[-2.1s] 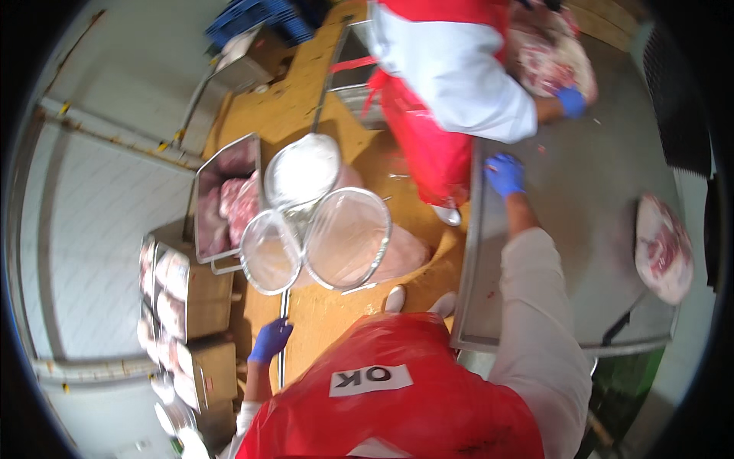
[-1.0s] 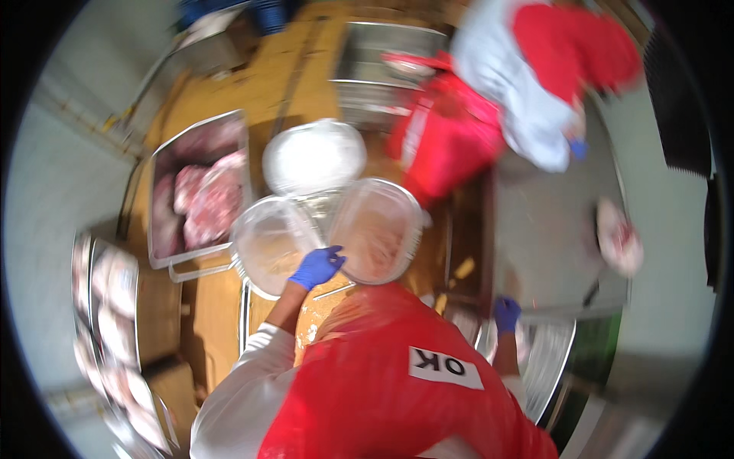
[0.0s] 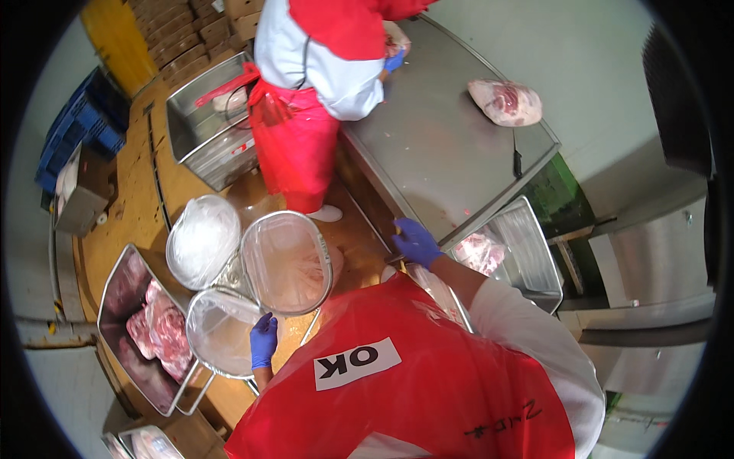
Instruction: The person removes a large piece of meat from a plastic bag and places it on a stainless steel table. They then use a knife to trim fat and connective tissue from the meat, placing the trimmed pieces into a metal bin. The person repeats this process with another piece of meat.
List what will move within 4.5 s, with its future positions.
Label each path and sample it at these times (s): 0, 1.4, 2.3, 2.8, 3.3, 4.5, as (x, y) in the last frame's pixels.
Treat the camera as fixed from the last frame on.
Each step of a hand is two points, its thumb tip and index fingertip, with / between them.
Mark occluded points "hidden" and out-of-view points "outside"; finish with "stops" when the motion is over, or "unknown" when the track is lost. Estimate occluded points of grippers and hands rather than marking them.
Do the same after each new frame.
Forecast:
large unwrapped pork leg: (506, 102) (494, 107) (447, 143) (434, 178) (432, 180) (537, 386)
left hand: (274, 319)/(270, 313) (363, 225)/(356, 229) (411, 130)/(393, 131) (392, 140)/(390, 150) (396, 135)/(404, 145) (605, 337)/(600, 343)
right hand: (394, 240)/(395, 223) (515, 90)/(514, 91) (480, 141)/(485, 133) (486, 192)/(490, 195) (489, 199)/(480, 198) outside

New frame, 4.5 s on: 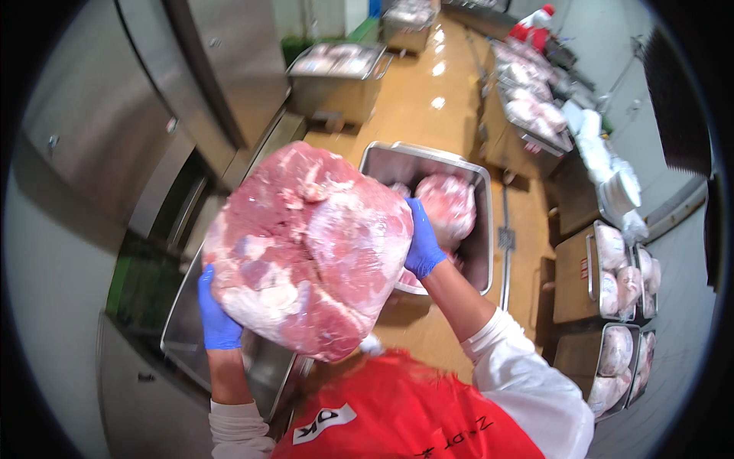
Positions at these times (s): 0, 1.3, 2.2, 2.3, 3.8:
large unwrapped pork leg: (307, 249) (372, 200) (372, 200) (372, 200) hidden
left hand: (209, 269)/(221, 251) (274, 411)/(263, 412) (215, 380)/(191, 384) (215, 383)/(191, 386) (210, 393)/(191, 391)
right hand: (405, 199)/(383, 201) (356, 270)/(363, 273) (316, 303)/(322, 300) (300, 307)/(307, 304) (248, 324)/(252, 310)

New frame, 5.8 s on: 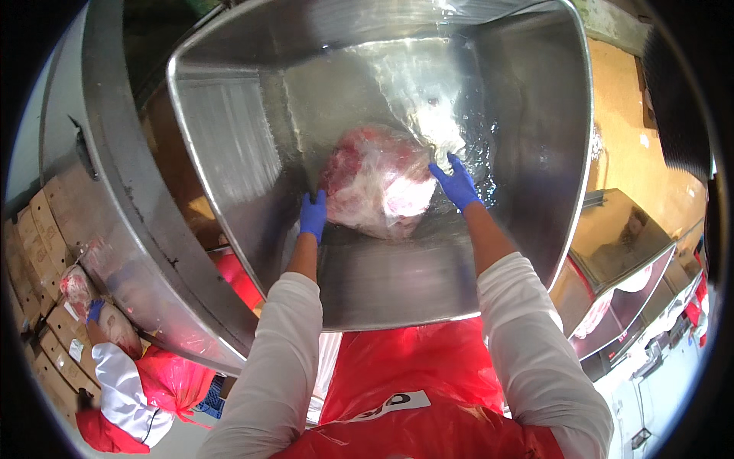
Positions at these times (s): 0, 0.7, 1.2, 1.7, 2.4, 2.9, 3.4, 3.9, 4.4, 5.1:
large pork leg with white fat: (377, 182) (383, 177) (393, 181) (410, 235) (222, 418) (182, 351) (128, 319) (146, 387) (163, 397) (163, 397)
clear plastic meat wrap: (377, 185) (383, 179) (392, 182) (377, 274) (220, 423) (191, 321) (134, 337) (164, 384) (190, 360) (171, 354)
left hand: (321, 190)/(309, 193) (315, 182)/(339, 180) (326, 183)/(342, 179) (337, 226)/(343, 211) (213, 364)/(219, 345) (171, 337)/(190, 309) (135, 298)/(126, 286) (158, 342)/(140, 329) (154, 341)/(152, 341) (120, 395)/(124, 394)
right hand: (431, 168)/(451, 157) (427, 140)/(426, 142) (456, 155)/(449, 157) (519, 206)/(505, 194) (301, 322)/(280, 280) (125, 213)/(139, 159) (179, 293)/(191, 283) (252, 392)/(257, 386) (249, 386)/(251, 381) (228, 359)/(236, 326)

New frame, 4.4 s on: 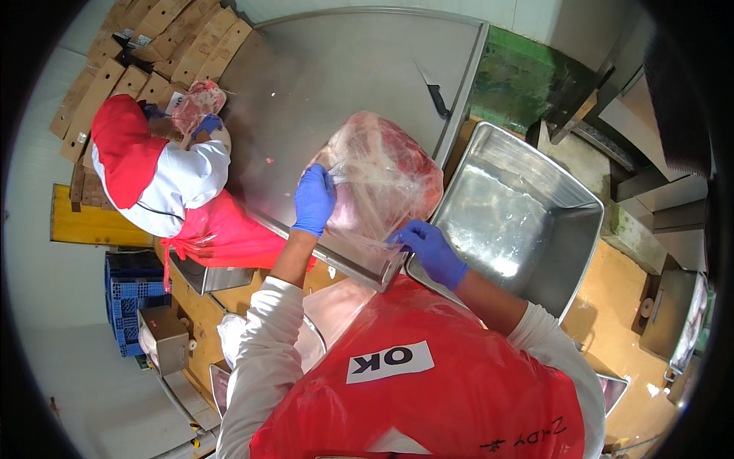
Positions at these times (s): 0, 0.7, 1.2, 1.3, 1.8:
clear plastic meat wrap: (366, 201) (386, 183) (416, 216) (401, 226) (342, 240)
left hand: (331, 176)/(327, 176) (358, 149)/(361, 152) (410, 259)/(409, 262) (369, 268)/(369, 272) (289, 293)/(291, 288)
right hand: (402, 235)/(397, 238) (406, 216)/(414, 213) (447, 246)/(444, 228) (452, 231)/(451, 211) (381, 179)/(370, 173)

